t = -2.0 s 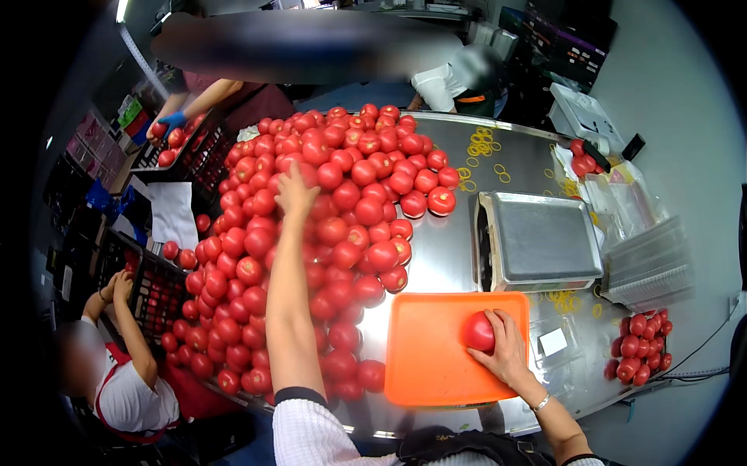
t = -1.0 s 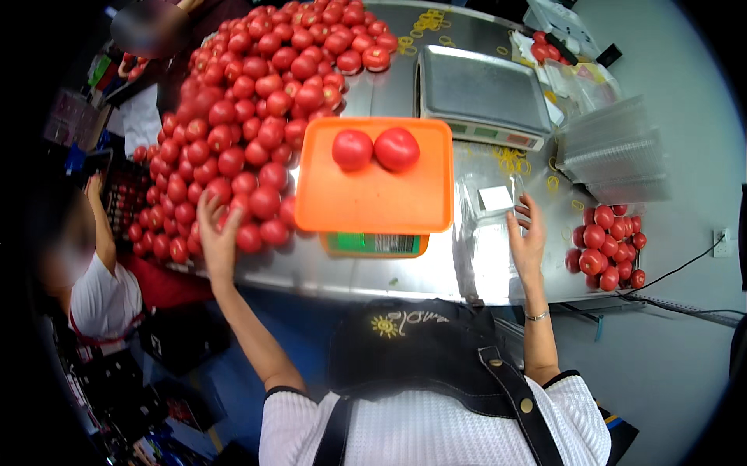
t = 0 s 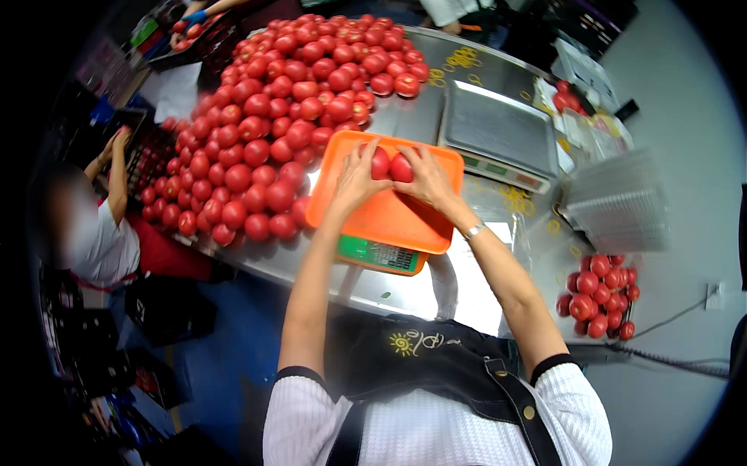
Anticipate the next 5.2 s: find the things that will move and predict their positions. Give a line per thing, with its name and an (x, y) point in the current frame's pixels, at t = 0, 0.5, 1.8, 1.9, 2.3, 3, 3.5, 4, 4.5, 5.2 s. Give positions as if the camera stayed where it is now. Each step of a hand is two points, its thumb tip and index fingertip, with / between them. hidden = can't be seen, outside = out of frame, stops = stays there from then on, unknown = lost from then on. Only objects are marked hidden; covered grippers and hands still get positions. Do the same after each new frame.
red tomato: (403, 168) (518, 268) (510, 279) (510, 280) (512, 277) (510, 265) (510, 265) (510, 265) (480, 273) outside
red tomato: (377, 163) (491, 269) (485, 278) (485, 278) (488, 277) (509, 295) (509, 295) (509, 295) (485, 311) outside
clear plastic clamshell box: (488, 262) (488, 262) (488, 283) (489, 283) (491, 281) (491, 273) (507, 281) (500, 284) (473, 286) outside
yellow rubber band: hidden (563, 273) (563, 273) (563, 273) (563, 273) (554, 270) (529, 252) (501, 281) hidden hidden
left hand: (381, 179)/(369, 138) (484, 288)/(494, 257) (460, 305)/(458, 296) (460, 304)/(458, 296) (462, 306)/(460, 297) (465, 266)/(458, 267) (527, 265)/(518, 244) (483, 269)/(480, 247) (477, 262)/(475, 244) (483, 331)/(499, 316)
right hand: (397, 186)/(403, 147) (504, 276)/(524, 250) (523, 297)/(520, 286) (522, 298)/(519, 287) (524, 295)/(520, 284) (550, 266)/(555, 265) (544, 257)/(541, 256) (542, 263)/(540, 262) (492, 276)/(494, 262) outside

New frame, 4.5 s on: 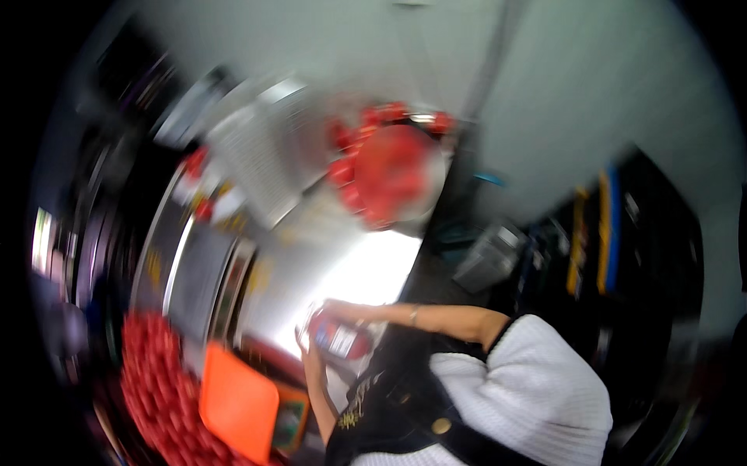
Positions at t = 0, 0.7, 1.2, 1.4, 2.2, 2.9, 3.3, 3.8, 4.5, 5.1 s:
red tomato: (326, 330) (634, 321) hidden hidden hidden hidden hidden hidden hidden hidden
red tomato: (356, 344) (617, 352) hidden hidden hidden hidden hidden hidden hidden hidden
clear plastic clamshell box: (338, 337) (623, 333) (608, 339) (599, 348) hidden hidden hidden hidden hidden hidden
clear plastic clamshell box: hidden hidden hidden hidden (196, 134) (247, 358) (261, 383) outside outside (259, 389)
red tomato: hidden hidden hidden hidden hidden hidden outside outside (220, 446) (228, 411)
red tomato: hidden hidden hidden hidden hidden hidden hidden hidden outside (233, 433)
left hand: (310, 338)/(299, 328) (381, 343)/(368, 326) (361, 368)/(345, 356) (381, 361)/(366, 352) (349, 378)/(351, 379) (338, 391)/(338, 392) (264, 462)/outside outside (250, 465)/outside outside
right hand: (329, 321)/(320, 308) (629, 338)/(655, 326) (620, 330)/(630, 335) (605, 329)/(610, 330) (245, 131)/(250, 131) (332, 310)/(325, 317) (324, 310)/(307, 324) (259, 442)/(247, 449) (240, 441)/(210, 446) (289, 372)/(266, 354)

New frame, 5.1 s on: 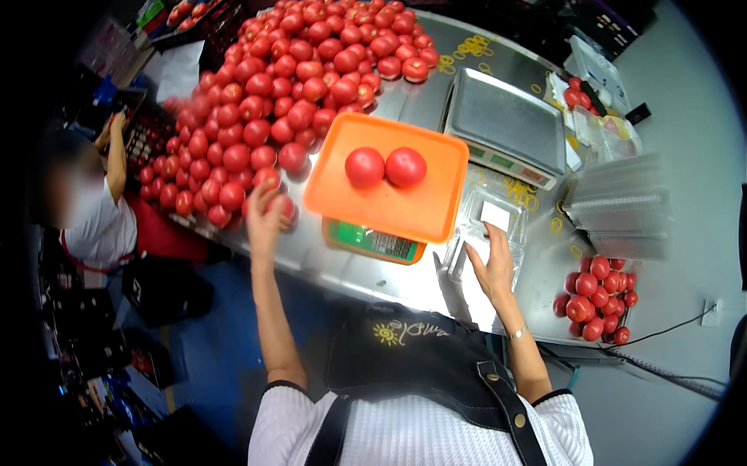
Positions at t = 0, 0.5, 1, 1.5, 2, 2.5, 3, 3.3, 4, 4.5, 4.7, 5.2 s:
red tomato: (405, 167) (405, 167) (407, 159) (416, 110) (405, 118) stops
red tomato: (364, 168) (364, 168) (364, 168) (364, 168) (364, 168) (373, 167) (395, 153) (400, 150) hidden hidden hidden hidden
red tomato: hidden hidden hidden hidden hidden (232, 139) (349, 151) (357, 155) hidden hidden hidden hidden
red tomato: hidden hidden hidden hidden hidden hidden hidden hidden (300, 90) (345, 109) (359, 144) (352, 146)
red tomato: hidden hidden hidden hidden hidden hidden hidden hidden (344, 89) (400, 146) stops
left hand: (282, 199)/(268, 183) (262, 218)/(251, 211) (291, 212)/(271, 201) (256, 154)/(232, 146) (249, 148)/(223, 135) (238, 138)/(222, 134) (347, 143)/(350, 147) (358, 150)/(351, 148) (318, 97)/(298, 87) (359, 133)/(350, 101) (371, 169)/(366, 135) (357, 76)/(350, 54)
right hand: (466, 248)/(486, 223) (471, 256)/(480, 240) (400, 174)/(400, 142) (407, 121)/(414, 97) (381, 135)/(383, 111) (373, 189)/(369, 151) (389, 171)/(396, 136) (393, 161)/(400, 130) (343, 110)/(343, 83) (399, 164)/(397, 138) (398, 175)/(400, 136) (440, 186)/(447, 159)

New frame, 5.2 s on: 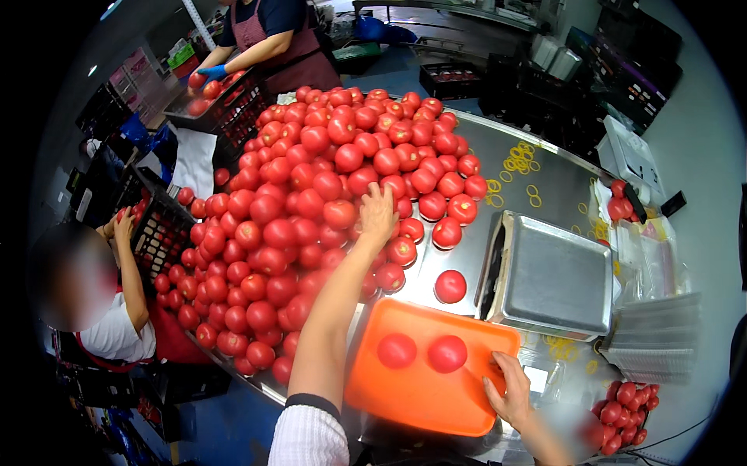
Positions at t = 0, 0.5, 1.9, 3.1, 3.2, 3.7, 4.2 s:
clear plastic clamshell box: (531, 396) (531, 396) (531, 396) (531, 396) (531, 396) (531, 396) (519, 412)
red tomato: (397, 351) (397, 351) (397, 351) (397, 351) (397, 351) (535, 413) (522, 424)
red tomato: (447, 353) (447, 353) (480, 371) (525, 439) stops
red tomato: (378, 200) (410, 384) (429, 389) hidden hidden (492, 429) (499, 440)
left hand: (394, 214)/(386, 186) (410, 401)/(420, 368) (425, 387)/(432, 368) (505, 440)/(523, 420) (507, 441)/(524, 422) (511, 444)/(529, 429) (496, 440)/(491, 422)
right hand: (485, 380)/(496, 355) (509, 413)/(510, 401) (500, 356)/(471, 349) (481, 409)/(490, 380) (424, 374)/(431, 338) (523, 420)/(535, 397) (570, 376)/(555, 371)

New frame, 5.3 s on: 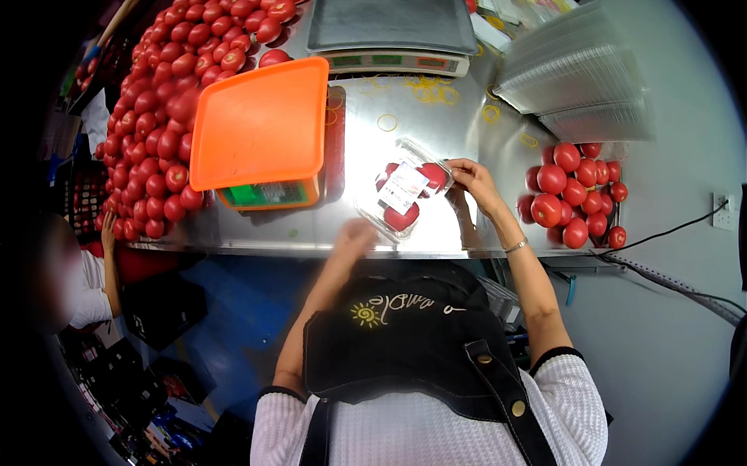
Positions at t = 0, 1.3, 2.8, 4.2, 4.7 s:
clear plastic clamshell box: (404, 189) (399, 198) (392, 211) (418, 190) (404, 195)
red tomato: (390, 179) (383, 191) (375, 203) (388, 183) (371, 192)
red tomato: (431, 177) (415, 173) (405, 190) (444, 162) (428, 166)
red tomato: (400, 214) (410, 217) (399, 232) (432, 230) (418, 237)
yellow rubber band: hidden (422, 101) (394, 208) (428, 188) (414, 189)
left hand: (367, 225)/(364, 220) (371, 180)/(357, 165) (375, 180)/(365, 170) (390, 141)/(375, 119) (367, 155)/(362, 128)
right hand: (453, 173)/(445, 168) (428, 101)/(429, 104) (420, 189)/(414, 181) (480, 169)/(440, 155) (467, 168)/(425, 154)

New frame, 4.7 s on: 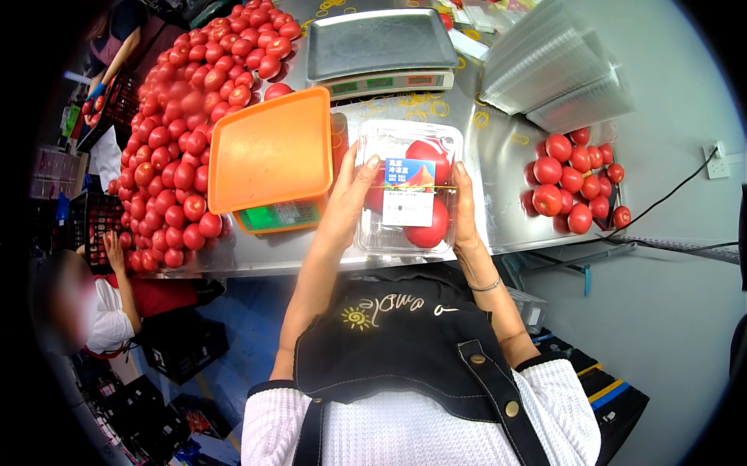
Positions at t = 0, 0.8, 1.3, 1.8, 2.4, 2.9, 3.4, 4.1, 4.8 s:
clear plastic clamshell box: (409, 189) (556, 332) outside outside outside outside hidden hidden hidden
red tomato: (379, 190) (557, 316) hidden hidden hidden hidden hidden hidden hidden
red tomato: (427, 164) (572, 322) outside hidden hidden hidden hidden hidden hidden
red tomato: (425, 224) (534, 355) outside hidden hidden hidden hidden hidden hidden
clear plastic clamshell box: hidden hidden hidden hidden hidden hidden hidden (554, 30) (434, 135)
left hand: (373, 158)/(366, 140) (462, 266)/(470, 253) (407, 254)/(421, 239) (414, 271)/(418, 256) (412, 263)/(405, 240) (417, 269)/(409, 245) (430, 274)/(426, 259) (377, 252)/(375, 244) (200, 192)/(190, 188)
right hand: (462, 162)/(424, 157) (560, 342)/(566, 324) outside outside outside outside outside (583, 49)/(581, 57) (454, 184)/(444, 181)

